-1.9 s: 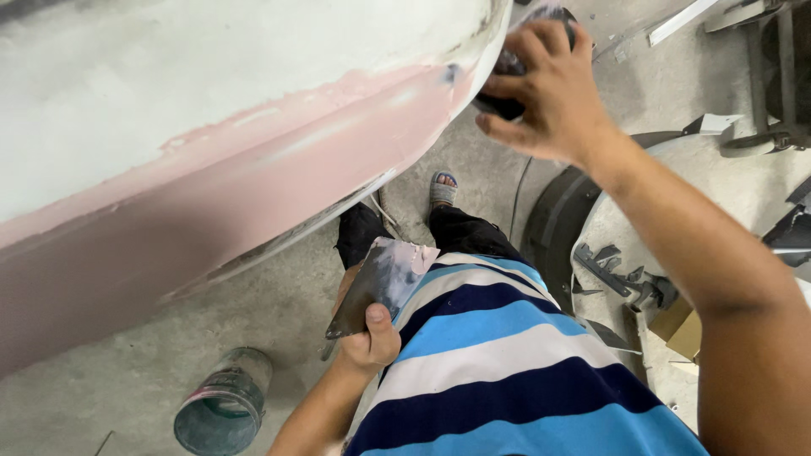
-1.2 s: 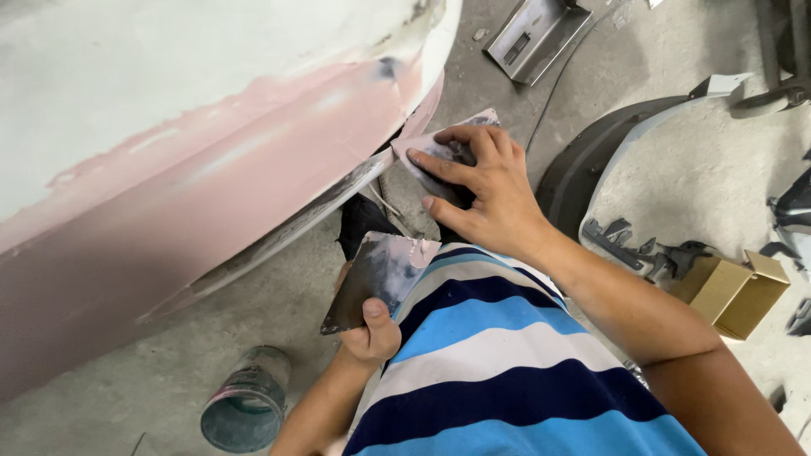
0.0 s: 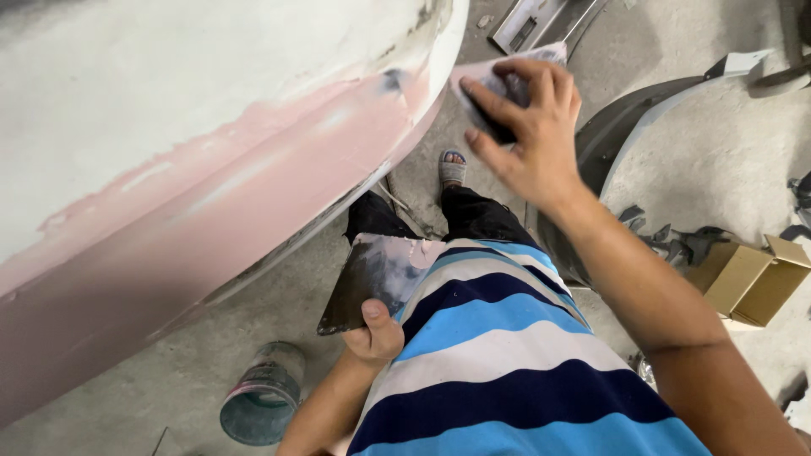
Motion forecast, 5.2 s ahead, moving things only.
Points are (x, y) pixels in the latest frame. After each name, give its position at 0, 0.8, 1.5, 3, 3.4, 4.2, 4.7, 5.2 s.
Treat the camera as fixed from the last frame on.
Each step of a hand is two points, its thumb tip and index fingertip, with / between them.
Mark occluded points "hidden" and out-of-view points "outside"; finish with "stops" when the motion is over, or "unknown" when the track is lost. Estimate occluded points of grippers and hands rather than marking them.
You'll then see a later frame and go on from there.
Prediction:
metal filler spreader blade: (378, 280) (383, 271) (378, 283) (453, 260) (435, 259) (424, 218) (412, 234) (409, 231)
metal filler spreader blade: (507, 91) (500, 56) (454, 153) (517, 61) outside (558, 189) (487, 70) (481, 110)
left hand: (372, 298)/(379, 267) (380, 291)/(390, 256) (376, 301)/(386, 274) (430, 257)/(430, 232) (409, 256)/(407, 238) (405, 239)/(395, 219) (395, 256)/(376, 222) (393, 254)/(373, 218)
right hand: (467, 137)/(468, 91) (478, 94)/(475, 65) (428, 196)/(420, 144) (530, 117)/(495, 89) (499, 43)/(459, 8) (598, 208)/(535, 187) (472, 119)/(468, 70) (459, 165)/(452, 115)

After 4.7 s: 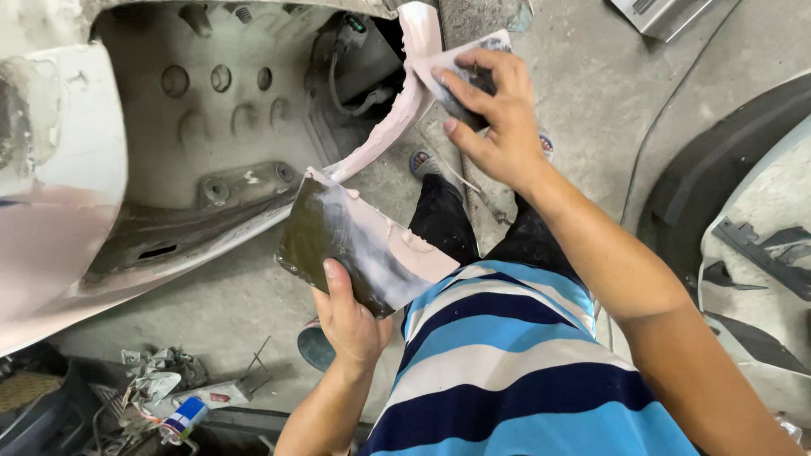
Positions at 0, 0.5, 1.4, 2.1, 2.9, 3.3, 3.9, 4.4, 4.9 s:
metal filler spreader blade: (360, 242) (355, 239) (337, 265) (334, 259) (401, 259) (401, 254) (398, 249) (388, 251) (388, 252)
metal filler spreader blade: (464, 79) (447, 124) (471, 108) (415, 170) (409, 32) (410, 18) outside (411, 4) (414, 17)
left hand: (330, 262)/(330, 226) (327, 261)/(326, 223) (307, 291)/(303, 244) (313, 284)/(310, 242) (385, 280)/(390, 249) (388, 274)/(396, 246) (386, 267)/(391, 239) (380, 270)/(384, 242) (378, 271)/(385, 242)
right hand: (449, 130)/(438, 80) (421, 180)/(412, 130) (449, 174)/(437, 126) (410, 225)/(395, 178) (432, 36)/(400, 43) (435, 24)/(407, 33) (460, 24)/(397, 23) (437, 42)/(402, 33) (439, 62)/(404, 61)

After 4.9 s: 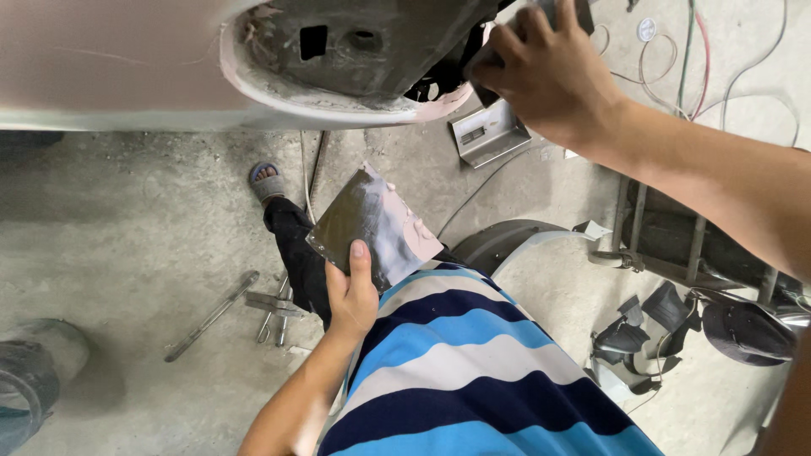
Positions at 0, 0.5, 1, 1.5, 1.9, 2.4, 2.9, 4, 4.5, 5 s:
metal filler spreader blade: (373, 229) (374, 227) (369, 231) (379, 228) (371, 231) (361, 235) (362, 239) (441, 223) (496, 265) (395, 244)
metal filler spreader blade: (520, 43) (518, 40) (514, 40) (509, 44) (469, 80) (458, 85) hidden (495, 246) (580, 208) (500, 95)
left hand: (359, 245)/(364, 219) (359, 243)/(364, 217) (355, 245)/(360, 219) (365, 245)/(371, 218) (356, 244)/(361, 219) (348, 253)/(353, 227) (348, 252)/(353, 224) (426, 223)/(444, 217) (479, 232)/(490, 226) (372, 236)/(381, 213)
right hand: (515, 85)/(479, 67) (522, 73)/(493, 61) (521, 59)/(471, 67) (506, 85)/(467, 72) (513, 85)/(460, 69) (498, 74)/(429, 77) (478, 53)/(442, 62) (519, 274)/(484, 262) (577, 210)/(571, 177) (517, 100)/(496, 58)

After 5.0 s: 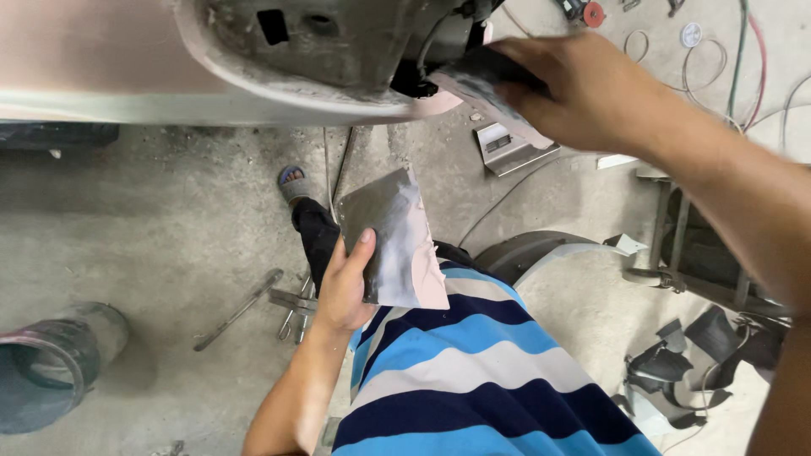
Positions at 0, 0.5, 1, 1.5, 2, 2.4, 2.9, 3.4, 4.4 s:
metal filler spreader blade: (393, 242) (384, 238) (380, 239) (378, 236) (384, 230) (433, 233) (513, 197) (504, 209) (402, 223)
metal filler spreader blade: (492, 92) (429, 81) (432, 84) (448, 79) (441, 80) (566, 96) (614, 224) (573, 270) (532, 107)
left hand: (370, 233)/(381, 212) (358, 234)/(371, 215) (353, 237)/(366, 214) (353, 233)/(366, 211) (363, 229)/(375, 209) (417, 223)/(431, 213) (494, 184)/(512, 179) (487, 195)/(501, 195) (379, 213)/(390, 202)
right hand: (508, 98)/(487, 56) (445, 81)/(412, 69) (454, 86)/(425, 83) (468, 57)/(425, 68) (451, 68)/(419, 70) (579, 95)/(577, 56) (611, 229)/(615, 206) (588, 297)/(545, 266) (497, 148)/(503, 104)

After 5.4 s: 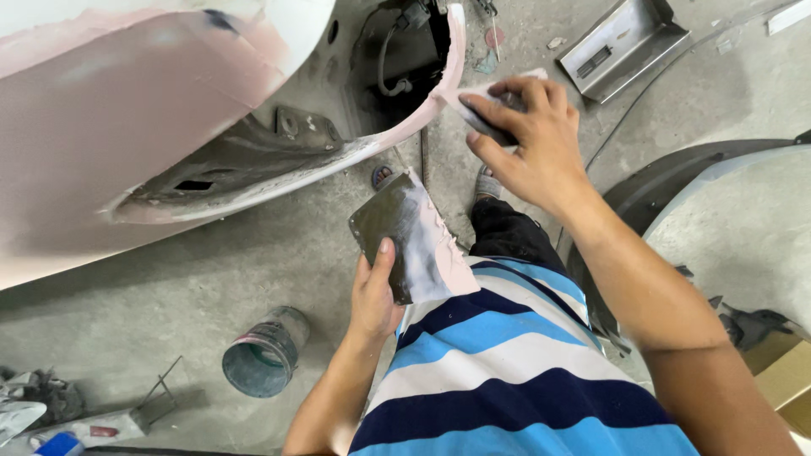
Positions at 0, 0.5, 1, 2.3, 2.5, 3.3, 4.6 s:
metal filler spreader blade: (412, 241) (409, 243) (410, 237) (402, 240) (440, 242) (549, 214) (568, 288)
metal filler spreader blade: (494, 106) (473, 123) (497, 251) (505, 35) (573, 114) (629, 246) hidden
left hand: (385, 244)/(399, 223) (382, 245)/(393, 225) (379, 243)/(387, 221) (378, 255)/(389, 230) (410, 234)/(426, 220) (542, 203)/(560, 204) (540, 302)/(538, 270)
right hand: (470, 146)/(466, 105) (456, 157)/(449, 121) (523, 304)/(479, 250) (510, 84)/(501, 27) (611, 134)/(538, 122) (620, 268)/(652, 260) (595, 291)/(586, 271)

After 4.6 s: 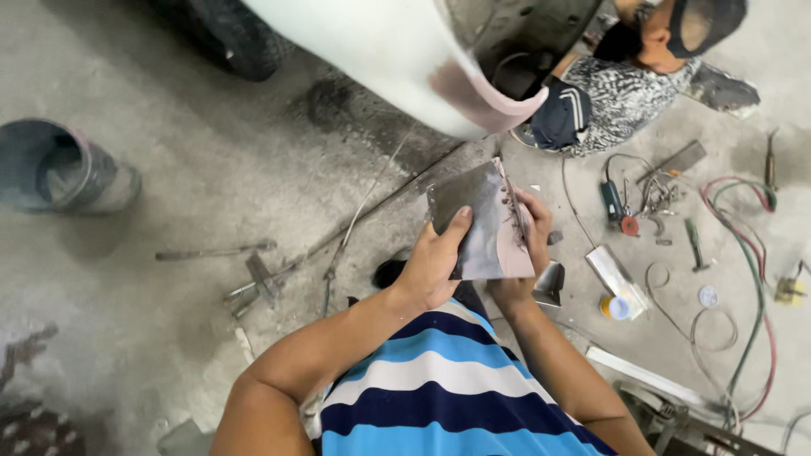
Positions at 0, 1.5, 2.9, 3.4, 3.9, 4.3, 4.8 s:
metal filler spreader blade: (482, 223) (344, 359) (433, 325) (401, 317) (452, 355) (420, 370) (427, 371)
metal filler spreader blade: hidden (405, 229) (460, 255) (480, 324) (434, 298) (442, 291) (450, 284)
left hand: (464, 213)/(474, 203) (354, 353)/(355, 354) (414, 336)/(416, 324) (423, 330)/(409, 334) (428, 350)/(439, 342) (405, 376)/(400, 360) (413, 377)/(411, 372)
right hand: (498, 228)/(513, 201) (423, 241)/(405, 209) (473, 232)/(451, 214) (488, 318)/(483, 308) (429, 289)/(419, 259) (497, 305)/(473, 300) (450, 285)/(441, 280)

